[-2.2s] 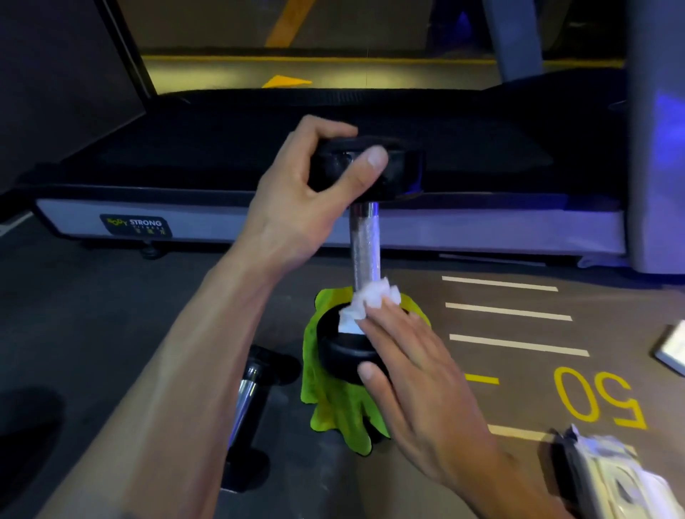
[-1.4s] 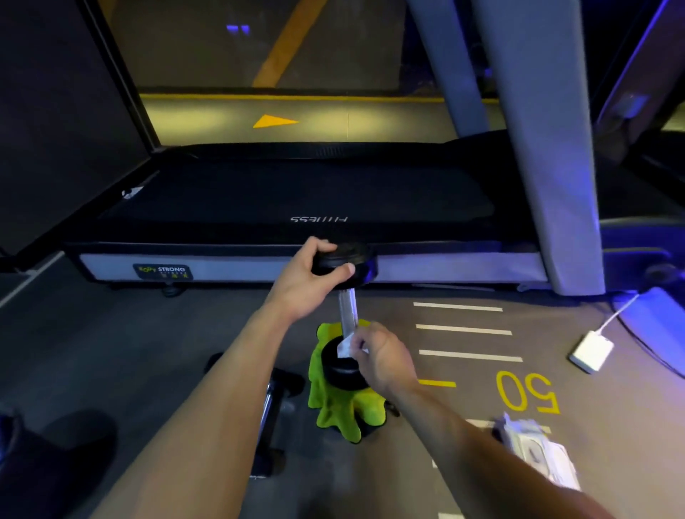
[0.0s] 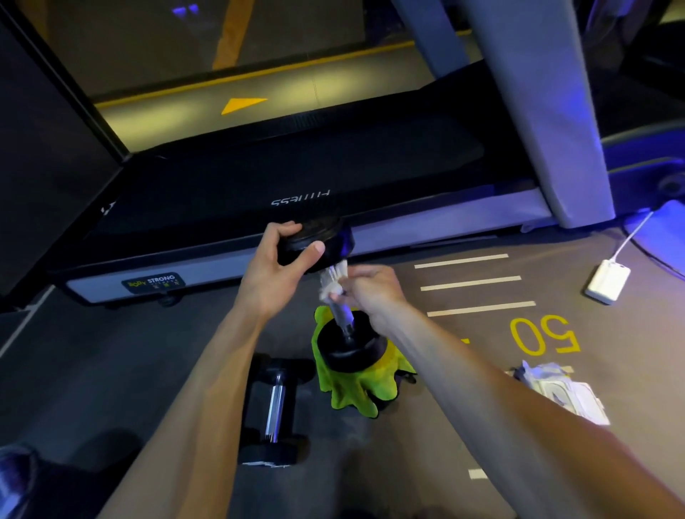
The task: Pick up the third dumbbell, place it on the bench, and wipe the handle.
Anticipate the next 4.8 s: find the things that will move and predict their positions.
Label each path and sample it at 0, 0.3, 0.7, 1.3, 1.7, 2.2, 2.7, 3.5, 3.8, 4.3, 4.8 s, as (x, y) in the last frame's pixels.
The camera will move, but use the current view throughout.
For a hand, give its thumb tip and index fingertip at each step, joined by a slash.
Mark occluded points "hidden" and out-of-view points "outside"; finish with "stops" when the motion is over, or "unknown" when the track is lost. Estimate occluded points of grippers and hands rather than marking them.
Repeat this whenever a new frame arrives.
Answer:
black dumbbell with chrome handle: (337, 297) (334, 297) (329, 296) (328, 312) (330, 315) (337, 309) (335, 307) (323, 305) (316, 309) stops
white wet wipe: (333, 281) (327, 281) (342, 311) (355, 318) (371, 317) (351, 332) (336, 301) (315, 286) (346, 329) (340, 319) (311, 284)
left hand: (317, 248)/(303, 235) (311, 244)/(297, 233) (305, 252)/(294, 241) (334, 262)/(308, 249) (334, 266)/(309, 249) (326, 260)/(310, 243) (320, 257)/(302, 244) (304, 251)/(286, 245) (317, 257)/(279, 252) (316, 261)/(279, 252) (309, 259)/(272, 254)
right hand: (338, 292)/(336, 285) (330, 280)/(333, 276) (348, 315)/(345, 307) (365, 309)/(360, 315) (381, 309)/(373, 316) (350, 320)/(348, 324) (347, 308)/(338, 305) (321, 282)/(316, 282) (352, 307)/(344, 315) (343, 319)/(334, 310) (324, 290)/(321, 279)

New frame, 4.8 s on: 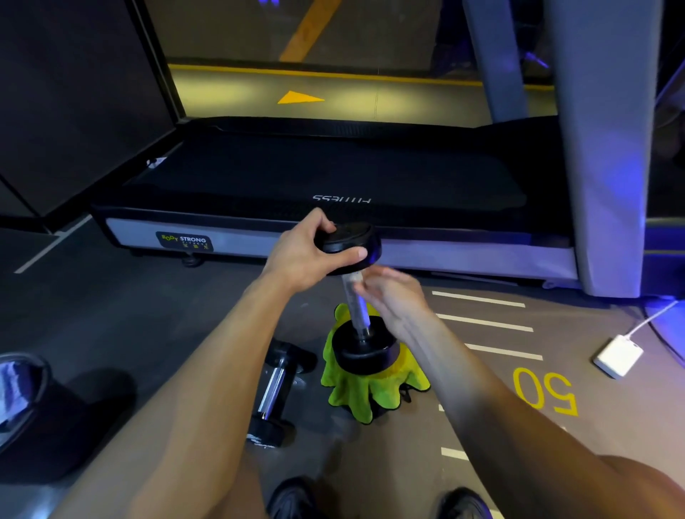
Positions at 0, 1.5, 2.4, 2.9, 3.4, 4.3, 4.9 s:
black dumbbell with chrome handle: (356, 300) (356, 302) (349, 303) stops
white wet wipe: (354, 278) (362, 282) (359, 323) (355, 282) (370, 329) (352, 311) (343, 291)
left hand: (367, 253)/(332, 240) (366, 257)/(333, 240) (359, 263)/(327, 240) (357, 262)/(324, 240) (362, 269)/(350, 225) (348, 266)/(330, 222) (353, 264)/(335, 221)
right hand: (364, 286)/(365, 276) (364, 284)/(360, 274) (354, 323)/(359, 332) (350, 275)/(346, 289) (377, 333)/(369, 345) (356, 311)/(346, 318) (345, 287)/(348, 288)

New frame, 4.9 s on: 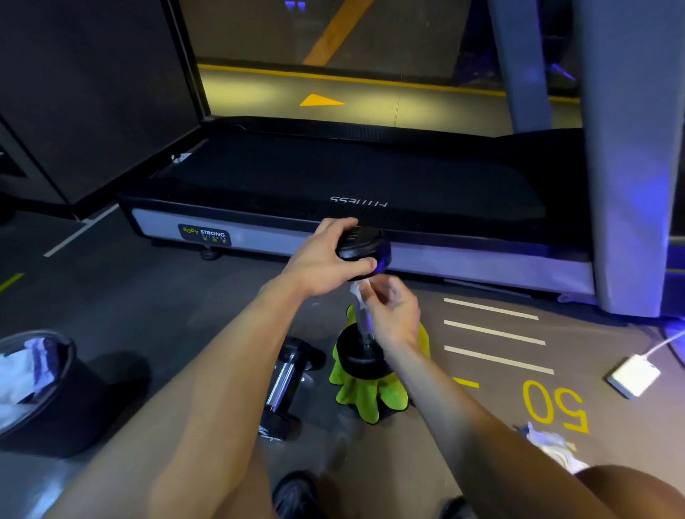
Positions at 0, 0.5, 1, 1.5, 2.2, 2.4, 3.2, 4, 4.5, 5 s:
black dumbbell with chrome handle: (362, 304) (362, 303) (366, 306) (364, 305) (363, 307) (362, 308) (382, 304) (389, 298) stops
white wet wipe: (359, 290) (377, 315) (374, 301) (358, 293) (367, 318) (365, 299) (385, 301) (410, 286) (402, 293) (397, 301)
left hand: (371, 264)/(355, 221) (374, 266)/(358, 223) (378, 272)/(363, 226) (377, 269)/(360, 226) (369, 274)/(363, 234) (364, 278)/(366, 235) (418, 279)/(398, 218) (417, 261)/(395, 221) stops
right hand: (361, 286)/(363, 287) (374, 307)/(373, 319) (378, 304)/(367, 297) (363, 291)/(358, 284) (373, 329)/(365, 318) (373, 307)/(365, 303) (374, 302)/(380, 307) (415, 283)/(412, 281) (401, 286)/(396, 280) (389, 294)/(403, 287)

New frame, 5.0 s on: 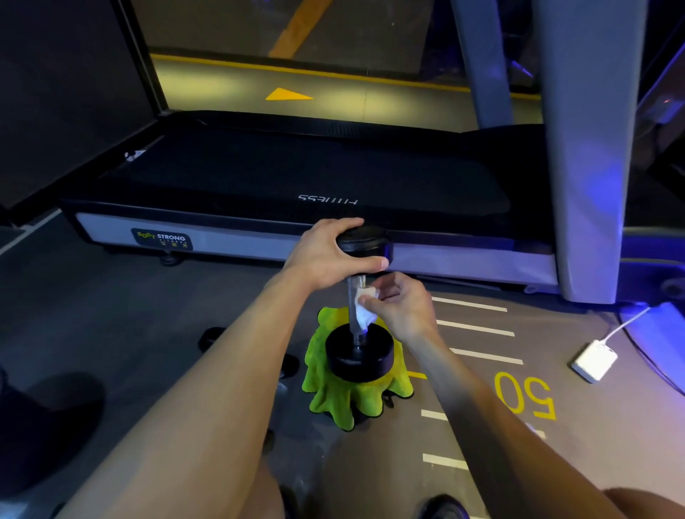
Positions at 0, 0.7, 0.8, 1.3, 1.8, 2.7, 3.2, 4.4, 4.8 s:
white wet wipe: (366, 306) (378, 309) (379, 311) (391, 326) (399, 319) (394, 309) (402, 293) (351, 281) (347, 285)
left hand: (385, 262)/(362, 219) (387, 264)/(364, 221) (388, 265)/(363, 221) (392, 274)/(365, 226) (403, 273)/(372, 225) (414, 275)/(389, 227) (410, 264)/(385, 226) (393, 257)/(375, 229) (389, 252)/(372, 228)
right hand: (358, 298)/(372, 291) (375, 303)/(383, 286) (377, 303)/(387, 298) (384, 323)/(389, 308) (398, 325)/(409, 315) (395, 286)/(396, 295) (398, 290)/(401, 284) (361, 258)/(343, 268) (350, 269)/(345, 275)

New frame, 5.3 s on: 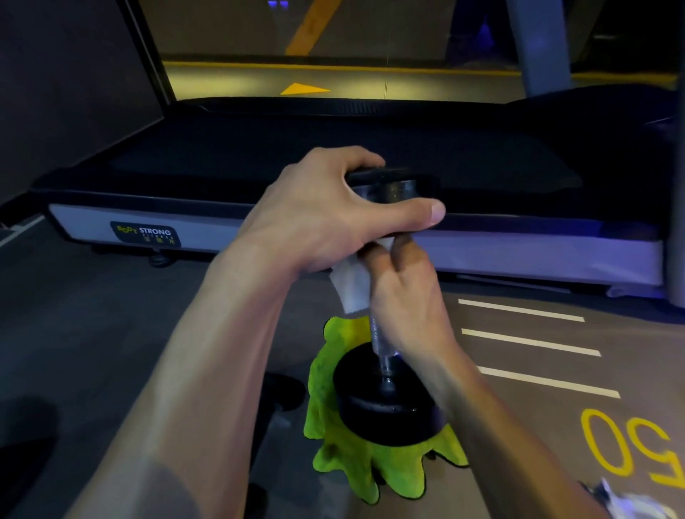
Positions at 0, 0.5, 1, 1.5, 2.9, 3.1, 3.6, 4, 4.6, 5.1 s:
black dumbbell with chrome handle: (384, 300) (385, 303) (379, 306) (377, 307) (381, 306) (385, 306) (384, 307) (376, 302) (382, 311) (382, 317)
white wet wipe: (353, 280) (358, 280) (361, 286) (373, 274) (368, 318) (377, 297) (388, 305) (368, 325) (382, 353) (415, 362)
left hand: (457, 206)/(405, 177) (459, 208)/(403, 174) (452, 212)/(390, 169) (457, 211)/(391, 176) (462, 204)/(395, 182) (468, 206)/(400, 178) (475, 205)/(404, 176) (451, 202)/(390, 183) (473, 211)/(398, 170) (479, 219)/(395, 170)
right hand: (367, 230)/(352, 239) (351, 241)/(364, 267) (346, 258)/(351, 262) (346, 271)/(365, 293) (393, 281)/(364, 285) (390, 259)/(354, 309) (384, 266)/(361, 296) (351, 312)/(359, 307) (362, 356)/(380, 339) (405, 374)/(392, 374)

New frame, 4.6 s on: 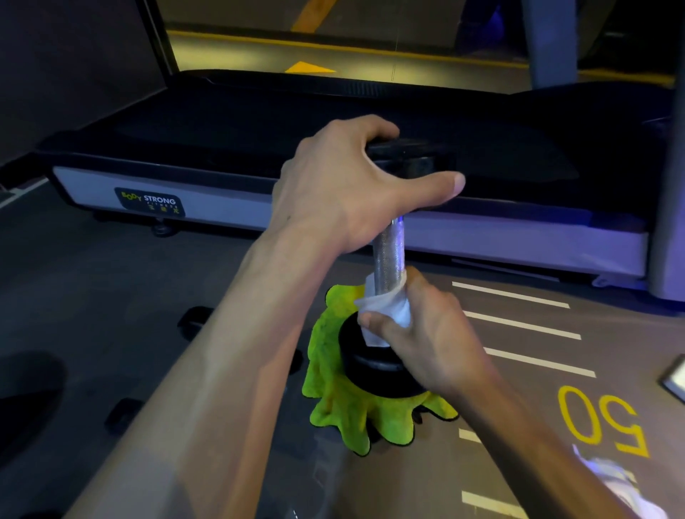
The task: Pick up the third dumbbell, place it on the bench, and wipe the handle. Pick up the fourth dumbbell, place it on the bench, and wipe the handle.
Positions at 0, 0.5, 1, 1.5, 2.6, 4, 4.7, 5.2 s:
black dumbbell with chrome handle: (390, 262) (390, 269) (399, 271) (401, 269) (396, 271) (194, 282) (113, 366) (117, 354)
white wet wipe: (384, 308) (414, 317) (398, 362) (376, 341) (397, 236) (303, 308) (231, 328) (227, 351)
left hand: (479, 170)/(411, 135) (484, 175)/(409, 134) (505, 175)/(429, 132) (503, 177)/(427, 128) (479, 176)/(413, 132) (204, 253)/(206, 267) (127, 347)/(120, 358) (126, 351)/(132, 333)
right hand: (366, 310)/(383, 296) (404, 325)/(392, 330) (398, 388)/(395, 358) (366, 320)/(356, 363) (385, 229)/(380, 249) (309, 299)/(288, 295) (232, 332)/(217, 322) (235, 352)/(213, 344)

